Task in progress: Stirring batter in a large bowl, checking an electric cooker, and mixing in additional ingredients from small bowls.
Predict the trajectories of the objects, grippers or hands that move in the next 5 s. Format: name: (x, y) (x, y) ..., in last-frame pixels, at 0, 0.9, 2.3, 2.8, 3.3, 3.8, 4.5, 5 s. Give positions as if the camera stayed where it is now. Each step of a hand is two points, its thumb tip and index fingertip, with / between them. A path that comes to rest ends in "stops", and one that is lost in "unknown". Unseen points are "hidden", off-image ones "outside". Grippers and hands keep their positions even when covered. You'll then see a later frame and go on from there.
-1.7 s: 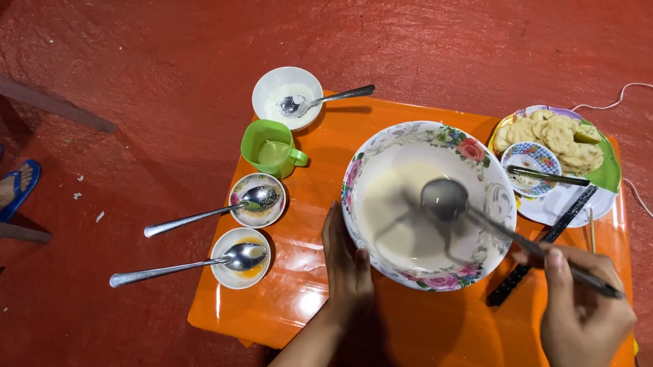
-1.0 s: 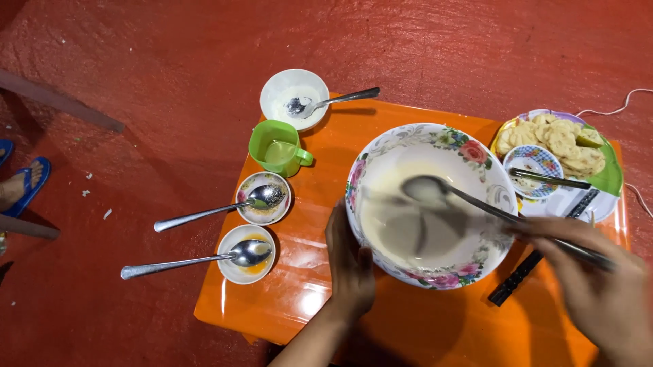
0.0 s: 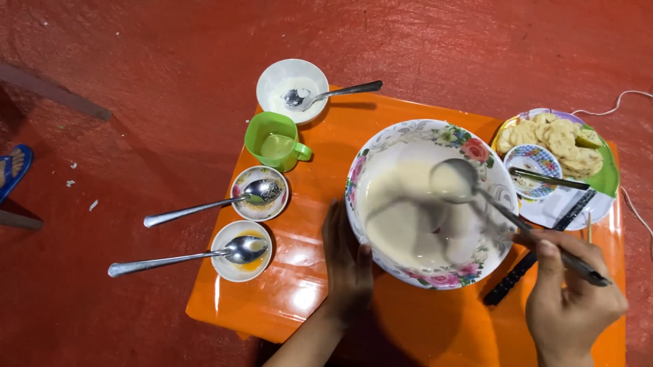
long-handled metal ladle: (508, 214) (505, 196) (471, 243) (502, 207) (511, 233) (516, 258) (498, 196) (485, 221)
left hand: (365, 246)/(346, 204) (359, 247)/(342, 202) (365, 241)/(331, 200) (363, 238)/(334, 198) (358, 236)/(345, 196) stops
right hand: (548, 237)/(538, 233) (550, 229)/(538, 222) (528, 256)/(535, 259) (545, 239)/(546, 237) (570, 249)/(557, 250) (563, 270)/(547, 269) (540, 226)/(531, 224) (543, 245)/(534, 244)

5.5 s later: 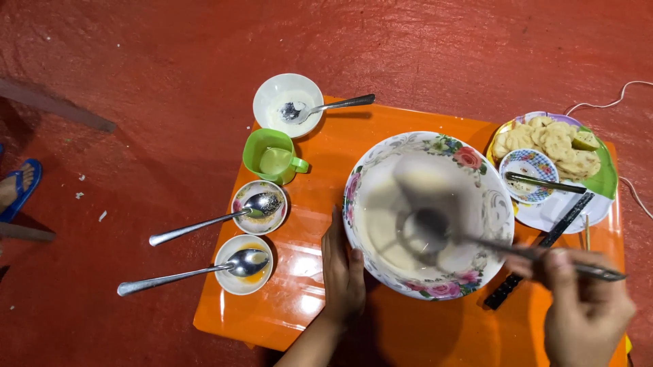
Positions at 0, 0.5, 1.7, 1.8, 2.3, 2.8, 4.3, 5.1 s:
long-handled metal ladle: (500, 247) (445, 230) (500, 219) (502, 215) (473, 244) (512, 227) (478, 231) (465, 191)
left hand: (355, 249)/(335, 211) (354, 251)/(338, 211) (355, 248)/(342, 212) (355, 248)/(343, 211) (356, 247)/(343, 210) (356, 245)/(343, 209) (356, 246)/(351, 213) (357, 245)/(355, 214)
right hand: (553, 252)/(544, 257) (491, 238)/(473, 233) (554, 247)/(541, 241) (554, 247)/(541, 242) (522, 254)/(506, 251) (557, 245)/(547, 242) (539, 245)/(531, 244) (515, 204)/(510, 203)

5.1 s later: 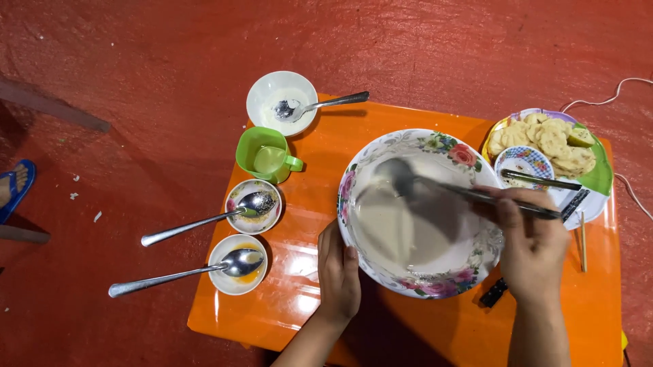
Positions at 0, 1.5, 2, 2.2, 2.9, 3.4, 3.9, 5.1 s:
long-handled metal ladle: (459, 191) (487, 216) (478, 208) (442, 224) (512, 259) (491, 242) (471, 260) (445, 232)
left hand: (349, 247)/(348, 215) (350, 250)/(343, 213) (350, 249)/(342, 213) (350, 249)/(343, 214) (342, 246)/(333, 212) (341, 244)/(324, 211) (338, 247)/(323, 213) (340, 249)/(331, 212)
right hand: (510, 204)/(504, 203) (547, 255)/(533, 248) (513, 242)/(502, 235) (485, 250)/(470, 246) (549, 274)/(536, 275) (533, 260)/(525, 257) (510, 289)/(497, 284) (473, 271)/(472, 266)

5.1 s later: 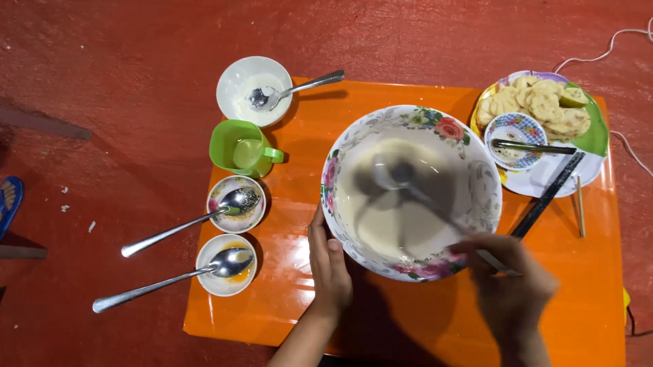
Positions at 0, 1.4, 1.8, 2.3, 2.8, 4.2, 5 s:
long-handled metal ladle: (441, 214) (471, 220) (460, 216) (438, 245) (487, 247) (454, 217) (436, 234)
right hand: (473, 252)/(472, 248) (511, 253)/(512, 252) (508, 248)/(510, 245) (487, 273)/(486, 265) (535, 272)/(535, 270) (499, 255)/(500, 250) (487, 267)/(484, 267)

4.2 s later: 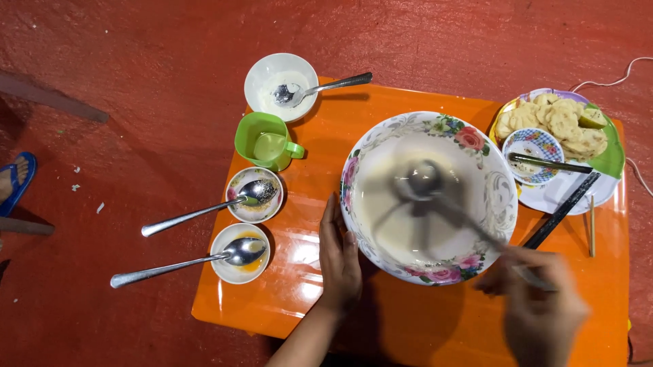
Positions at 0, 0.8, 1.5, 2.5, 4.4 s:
long-handled metal ladle: (469, 222) (452, 237) (442, 215) (497, 266) (519, 215)
right hand: (512, 263)/(513, 258) (500, 272)/(497, 273) (491, 232)/(493, 241) (511, 293)/(507, 289) (591, 254)/(578, 242)

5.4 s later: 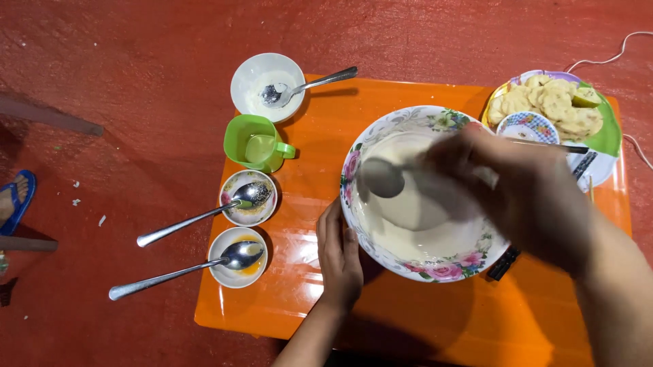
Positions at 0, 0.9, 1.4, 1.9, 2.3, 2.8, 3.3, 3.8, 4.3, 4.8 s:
large floral mixing bowl: (426, 194) (429, 192) (435, 198) (434, 197) (436, 200) (437, 204) (428, 204) (415, 185) (411, 178) (412, 175)
long-handled metal ladle: (418, 168) (415, 157) (474, 147) (523, 233) (476, 214) (489, 242) (479, 241) (480, 217) (447, 215) (451, 210)
left hand: (348, 229)/(341, 197) (349, 228)/(336, 196) (353, 233)/(337, 199) (352, 232)/(334, 199) (349, 230)/(332, 196) (352, 228)/(356, 204) (367, 250)/(379, 232) (343, 230)/(373, 219) (355, 235)/(366, 217) (354, 232)/(365, 212)
right hand: (450, 177)/(433, 167) (453, 162)/(429, 147) (560, 141)/(536, 147) (605, 289)/(596, 270) (553, 215)/(556, 225) (564, 266)/(568, 264) (561, 265)/(560, 262) (550, 339)/(543, 332) (499, 305)/(492, 290) (499, 289)/(498, 277)

